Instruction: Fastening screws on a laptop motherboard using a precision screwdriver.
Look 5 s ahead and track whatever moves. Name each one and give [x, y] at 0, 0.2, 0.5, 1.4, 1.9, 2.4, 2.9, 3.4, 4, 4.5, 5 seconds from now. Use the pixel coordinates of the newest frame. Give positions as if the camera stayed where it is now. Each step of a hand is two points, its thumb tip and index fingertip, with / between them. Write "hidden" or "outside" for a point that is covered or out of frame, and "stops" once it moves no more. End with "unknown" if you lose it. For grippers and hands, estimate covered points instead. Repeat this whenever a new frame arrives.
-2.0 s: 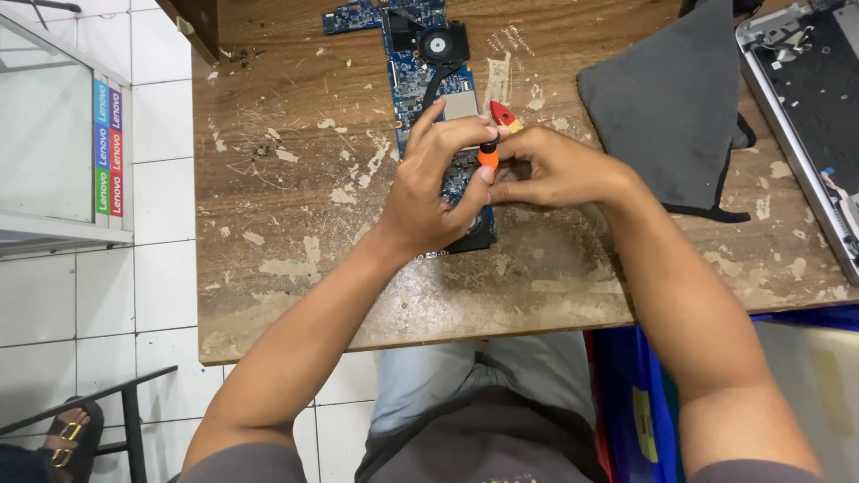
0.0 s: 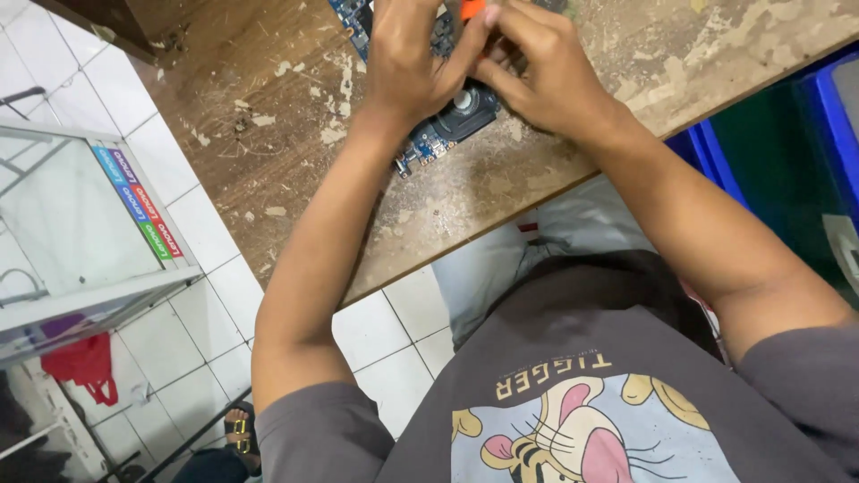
orange and black precision screwdriver: [471, 11] [463, 10] [475, 45] [479, 35] [480, 38] [477, 40] [504, 67] [485, 69] stops
blue laptop motherboard with fans: [378, 21] [378, 21] [378, 21] [383, 24] [378, 23] [375, 19] [391, 31] [387, 43] stops
right hand: [469, 58]/[485, 48] [471, 59]/[471, 42] [478, 76]/[478, 58] [471, 56]/[477, 44] [471, 55]/[468, 38] [477, 64]/[475, 52] [505, 83]/[520, 98] [490, 90]/[485, 82] [481, 108]/[484, 70] [485, 95]/[494, 67] [488, 97]/[491, 71]

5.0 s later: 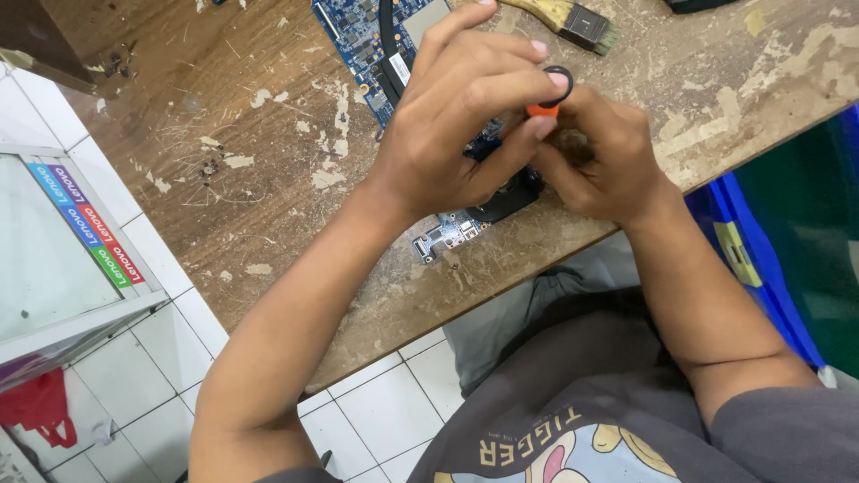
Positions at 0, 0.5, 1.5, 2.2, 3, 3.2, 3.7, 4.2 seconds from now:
orange and black precision screwdriver: [542, 110] [540, 116] [645, 72] [697, 87] [613, 103] [602, 116] [586, 151] [583, 166]
blue laptop motherboard with fans: [408, 72] [411, 71] [408, 65] [426, 73] [416, 75] [416, 76] [419, 73] [424, 72]
left hand: [546, 112]/[554, 91] [544, 116]/[555, 93] [515, 102]/[557, 74] [550, 148]/[528, 149] [523, 166]/[524, 153] [523, 162]/[520, 154] [521, 159]/[519, 152] [512, 129]/[559, 94]
right hand: [526, 137]/[532, 107] [530, 141]/[518, 123] [586, 115]/[605, 76] [628, 105]/[667, 74] [551, 146]/[684, 44] [546, 154]/[654, 61] [543, 177]/[639, 119] [534, 177]/[608, 155]

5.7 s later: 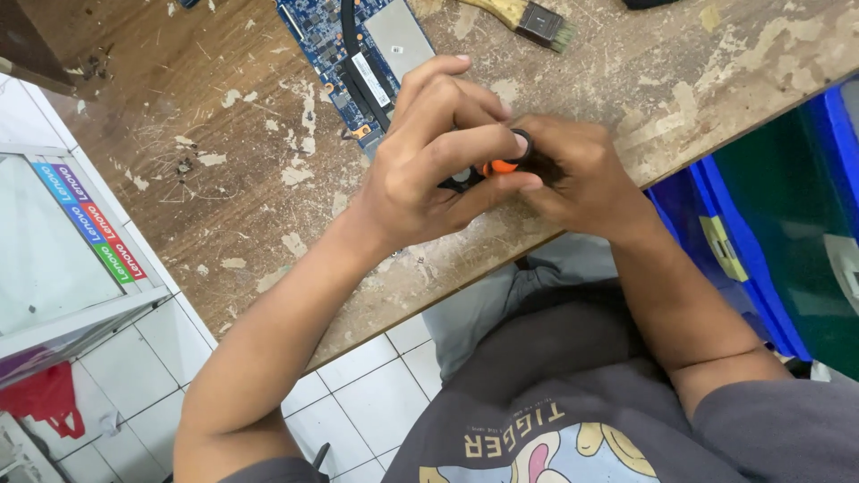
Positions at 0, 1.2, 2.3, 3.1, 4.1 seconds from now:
orange and black precision screwdriver: [499, 165] [497, 154] [504, 165] [494, 153] [483, 172]
left hand: [532, 174]/[512, 142] [503, 162]/[507, 135] [504, 169]/[519, 148] [493, 168]/[501, 143] [516, 178]/[489, 157]

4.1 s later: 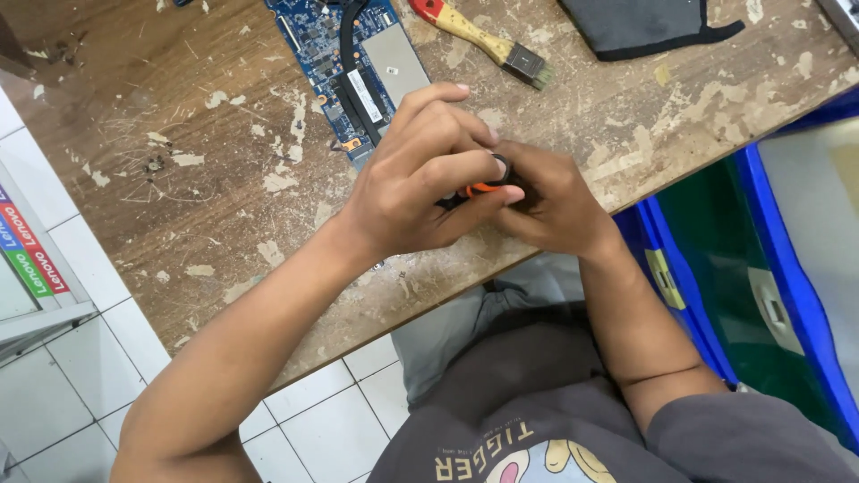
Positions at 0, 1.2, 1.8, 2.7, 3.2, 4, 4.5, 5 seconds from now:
orange and black precision screwdriver: [481, 186] [485, 182] [489, 167] [491, 175] [496, 165] [493, 171] stops
left hand: [518, 191]/[498, 169] [513, 183]/[500, 160] [506, 183]/[498, 147] [520, 189]/[504, 151] [515, 192]/[513, 141] [520, 196]/[501, 147] stops

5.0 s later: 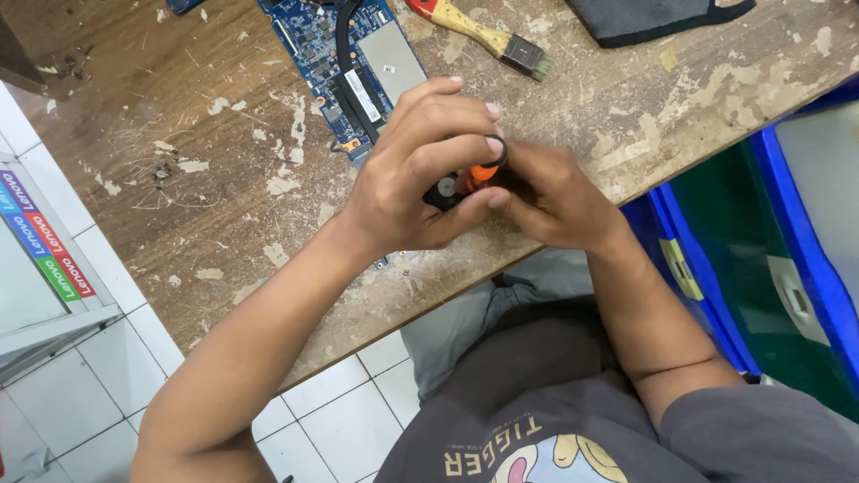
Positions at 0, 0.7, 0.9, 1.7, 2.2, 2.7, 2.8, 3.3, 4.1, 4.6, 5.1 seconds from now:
right hand: [483, 194]/[470, 175] [479, 195]/[473, 179] [479, 192]/[478, 165] [481, 187]/[468, 154] [484, 190]/[476, 160] [484, 181]/[477, 154] [485, 183]/[476, 178] [483, 184]/[477, 171] [479, 192]/[468, 168] [479, 183]/[476, 169] [488, 186]/[475, 178]

